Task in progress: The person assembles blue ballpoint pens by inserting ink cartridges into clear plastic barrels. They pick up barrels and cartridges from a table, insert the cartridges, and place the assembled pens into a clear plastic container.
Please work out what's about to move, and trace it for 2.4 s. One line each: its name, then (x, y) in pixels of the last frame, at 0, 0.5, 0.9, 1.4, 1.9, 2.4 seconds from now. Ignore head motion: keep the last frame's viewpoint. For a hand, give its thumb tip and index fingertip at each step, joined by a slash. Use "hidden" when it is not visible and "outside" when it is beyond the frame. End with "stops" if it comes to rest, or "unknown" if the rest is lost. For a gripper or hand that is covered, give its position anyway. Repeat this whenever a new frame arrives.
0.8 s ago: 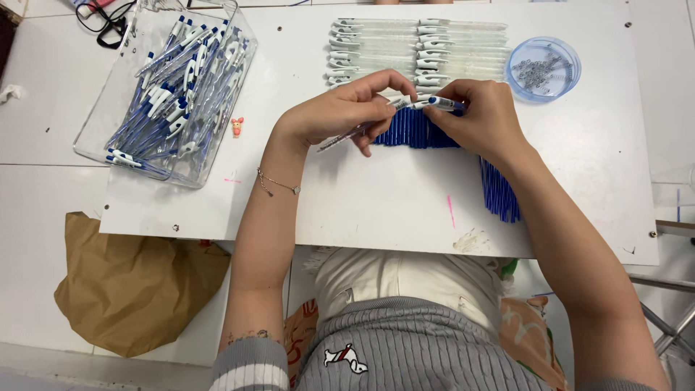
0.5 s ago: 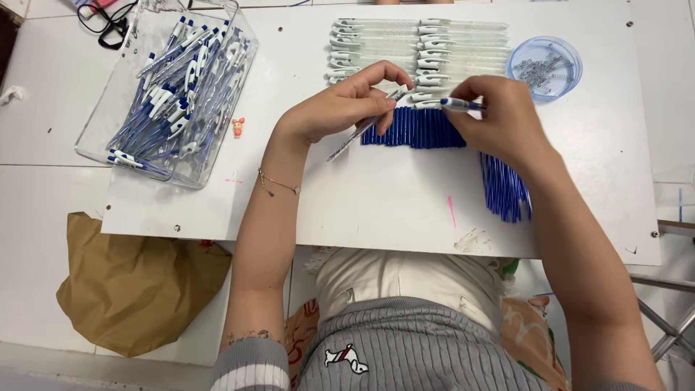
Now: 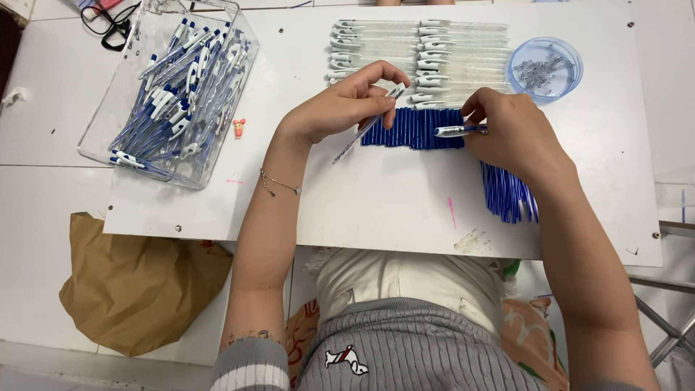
clear pen barrel: (369, 123) (405, 112) (474, 71) (527, 51) (501, 93) (488, 99)
pen with white clip and blue button: (467, 130) (484, 124) (522, 123) (599, 81) (525, 110) (507, 119)
blue ink cartridge: (366, 126) (409, 116) (457, 81) (422, 133) (419, 130) (415, 131)
left hand: (394, 98)/(406, 89) (399, 82)/(401, 68) (429, 96)/(441, 93) (448, 113)/(462, 123) (443, 107)/(452, 124) (440, 106)/(447, 131)
right hand: (480, 136)/(466, 118) (467, 120)/(458, 94) (467, 84)/(482, 86) (556, 31)/(549, 38) (459, 94)/(456, 92) (445, 111)/(448, 103)

